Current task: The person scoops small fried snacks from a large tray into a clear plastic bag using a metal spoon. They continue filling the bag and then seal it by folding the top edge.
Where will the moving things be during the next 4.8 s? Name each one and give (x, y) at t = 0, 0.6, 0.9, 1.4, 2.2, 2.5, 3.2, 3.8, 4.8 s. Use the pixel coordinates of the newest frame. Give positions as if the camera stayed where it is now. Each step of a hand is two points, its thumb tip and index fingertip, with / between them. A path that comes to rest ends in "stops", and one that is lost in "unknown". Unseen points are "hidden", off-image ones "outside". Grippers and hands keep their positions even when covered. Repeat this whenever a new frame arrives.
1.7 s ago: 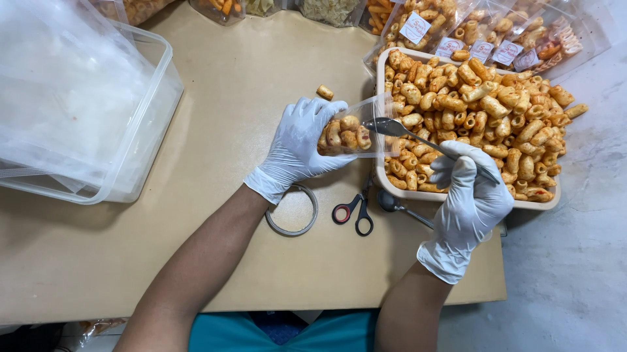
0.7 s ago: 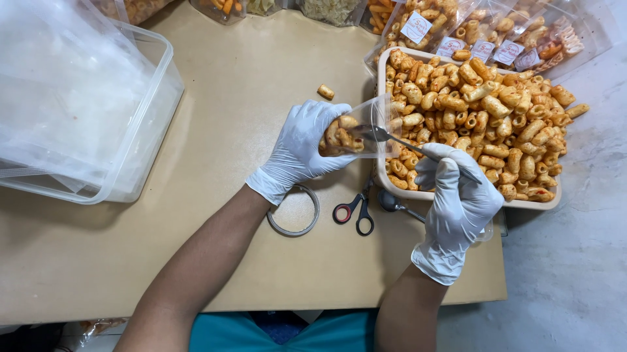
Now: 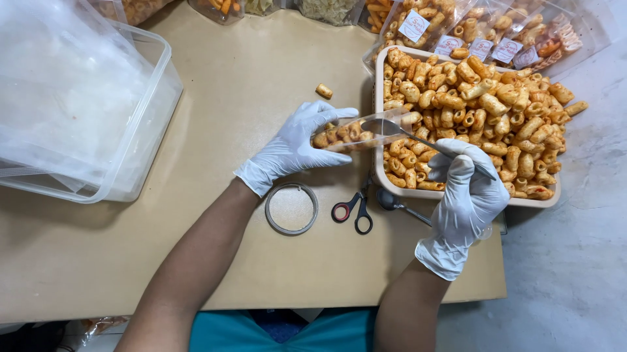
clear plastic snack bag: (359, 132) (358, 119) (354, 115) (358, 117) (367, 117) (358, 117) (358, 118) (355, 133) (349, 128)
long metal spoon: (424, 142) (445, 134) (438, 137) (446, 133) (454, 135) (447, 134) (440, 137) (444, 145) (463, 146)
left hand: (349, 163)/(349, 121) (320, 125)/(324, 101) (308, 88)/(326, 97) (309, 96)/(324, 95) (315, 101)/(329, 90) (311, 101)/(322, 95) (329, 112)/(303, 65) (351, 152)/(340, 123) (353, 152)/(350, 109)
right hand: (462, 154)/(442, 145) (496, 150)/(470, 138) (481, 146)/(461, 138) (495, 147)/(469, 137) (504, 147)/(479, 139) (497, 146)/(470, 137) (493, 146)/(464, 139) (496, 152)/(470, 145) (503, 148)/(482, 146)

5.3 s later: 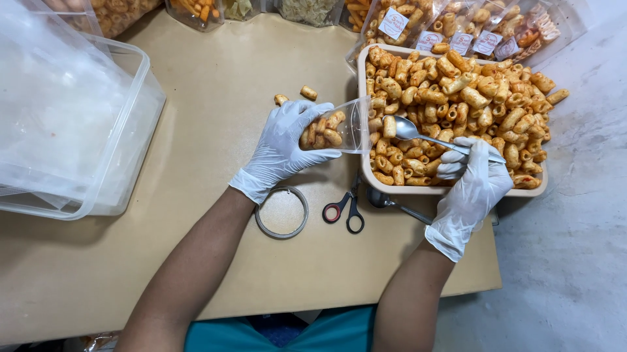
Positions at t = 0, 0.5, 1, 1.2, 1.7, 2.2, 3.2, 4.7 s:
long metal spoon: (444, 144) (436, 143) (403, 143) (397, 142) (412, 141) (408, 139) (392, 141) (384, 137)
pale fried snack tube: (389, 126) (375, 123) (342, 135) (345, 136) (344, 124) (342, 124) hidden hidden
left hand: (342, 156)/(333, 105) (342, 157)/(331, 106) (341, 154)/(327, 100) (342, 153)/(327, 99) (342, 153)/(325, 98) (337, 145)/(320, 95) (337, 152)/(324, 99) (340, 150)/(330, 100)
right hand: (481, 139)/(463, 140) (474, 141)/(457, 140) (441, 144)/(424, 140) (425, 142)/(410, 140) (448, 142)/(429, 139) (438, 143)/(421, 140) (424, 140)/(407, 139) (414, 140)/(399, 137)

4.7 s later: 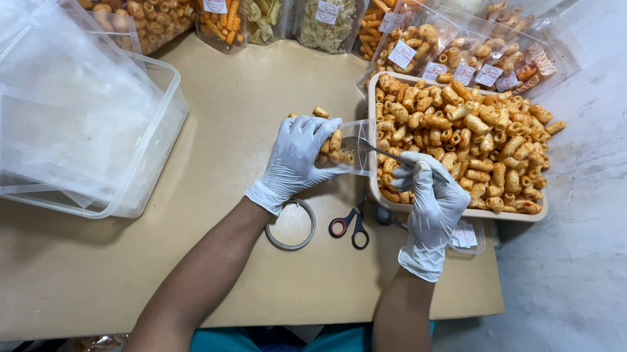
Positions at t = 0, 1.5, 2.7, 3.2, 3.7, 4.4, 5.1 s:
clear plastic snack bag: (346, 148) (352, 137) (352, 149) (359, 143) (352, 140) (352, 144) (353, 149)
long metal spoon: (392, 156) (432, 154) (395, 155) (414, 153) (446, 160) (454, 160) (430, 165)
left hand: (349, 168)/(342, 121) (307, 111)/(315, 106) (293, 106)/(324, 114) (332, 130)/(329, 101) (352, 162)/(339, 116) (356, 174)/(339, 118) (354, 177)/(344, 123)
right hand: (420, 161)/(405, 157) (472, 161)/(452, 156) (421, 158)/(408, 155) (451, 164)/(436, 155) (492, 177)/(471, 165) (486, 170)/(466, 162) (456, 158)/(437, 158)

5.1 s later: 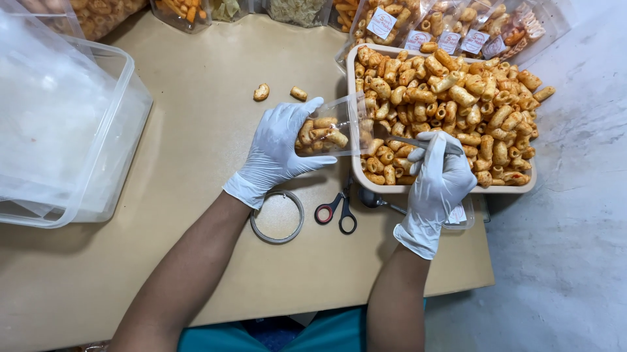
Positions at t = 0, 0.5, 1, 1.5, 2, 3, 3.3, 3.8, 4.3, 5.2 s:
clear plastic snack bag: (333, 130) (331, 128) (330, 128) (324, 123) (321, 119) (327, 128) (322, 119) stops
long metal spoon: (413, 143) (438, 142) (400, 136) (393, 134) (404, 142) (366, 138) (389, 139) (376, 142) (428, 136) (428, 143)
curved fried snack piece: hidden (386, 116) (346, 119) (335, 121) (330, 119) hidden hidden hidden hidden hidden
left hand: (336, 160)/(321, 103) (330, 154)/(320, 102) (330, 153)/(317, 101) (326, 148)/(309, 97) (325, 139)/(298, 100) (328, 148)/(311, 105) (326, 142)/(304, 99) (327, 143)/(306, 102) (325, 146)/(301, 96) (318, 145)/(311, 90)
right hand: (440, 133)/(421, 134) (475, 138)/(454, 139) (431, 134)/(414, 132) (430, 143)/(415, 132) (444, 156)/(430, 143) (394, 148)/(381, 142) (425, 157)/(411, 148) (406, 154)/(391, 149) (480, 158)/(459, 143) (461, 136)/(442, 137)

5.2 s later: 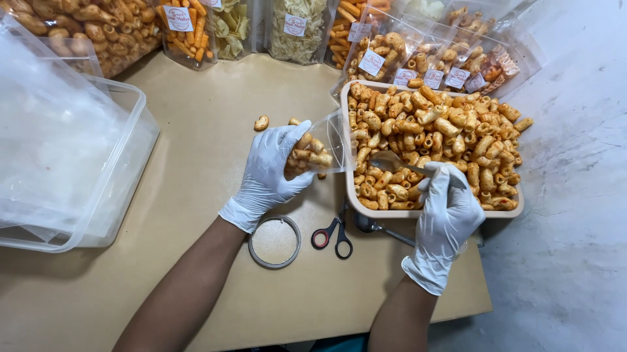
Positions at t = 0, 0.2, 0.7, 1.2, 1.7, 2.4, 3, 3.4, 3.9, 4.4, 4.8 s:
clear plastic snack bag: (318, 149) (321, 158) (318, 156) (321, 158) (318, 154) (313, 153) (313, 152) (313, 149) (315, 150) (320, 159) (324, 163)
long metal spoon: (417, 170) (400, 169) (408, 170) (426, 172) (388, 169) (370, 167) (422, 187) (422, 199) (430, 180) (412, 178) (418, 178)
left hand: (315, 172)/(308, 122) (313, 178)/(315, 132) (320, 178)/(314, 131) (322, 181)/(315, 134) (321, 176)/(310, 131) (322, 172)/(299, 133) (322, 170)/(303, 132) (323, 170)/(302, 131) (323, 172)/(305, 132) (324, 182)/(312, 138) (326, 184)/(317, 140)
right hand: (447, 164)/(430, 165) (425, 162)/(410, 164) (439, 165)/(422, 166) (465, 171)/(449, 169) (419, 170)/(404, 166) (400, 176)/(387, 167) (458, 183)/(439, 183) (454, 198)/(441, 193) (467, 176)/(445, 175) (444, 165)/(424, 172) (447, 168)/(429, 171)

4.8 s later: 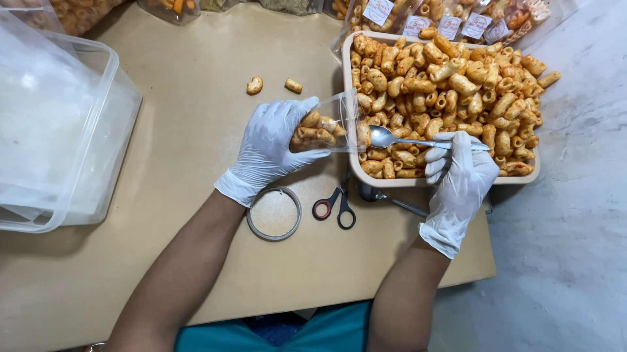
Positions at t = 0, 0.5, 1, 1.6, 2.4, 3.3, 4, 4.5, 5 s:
clear plastic snack bag: (324, 128) (325, 125) (322, 122) (315, 115) (316, 119) (317, 122) (319, 123) (316, 115) (323, 114)
long metal spoon: (426, 143) (442, 143) (399, 134) (405, 134) (402, 133) (391, 132) (386, 131) (393, 125) (400, 130)
orange fried snack piece: (363, 135) (379, 128) (351, 115) (330, 109) (324, 109) (320, 113) (316, 116) hidden hidden
left hand: (327, 152)/(316, 103) (331, 149)/(314, 99) (332, 150)/(311, 99) (325, 140)/(300, 94) (326, 141)/(302, 93) (325, 143)/(304, 95) (327, 141)/(308, 99) (327, 136)/(301, 88) (312, 120)/(312, 91)
right hand: (459, 131)/(439, 134) (473, 136)/(457, 137) (434, 133)/(413, 130) (449, 146)/(428, 136) (443, 145)/(424, 138) (430, 146)/(414, 136) (426, 141)/(409, 136) (439, 143)/(418, 130) (442, 138)/(420, 131)

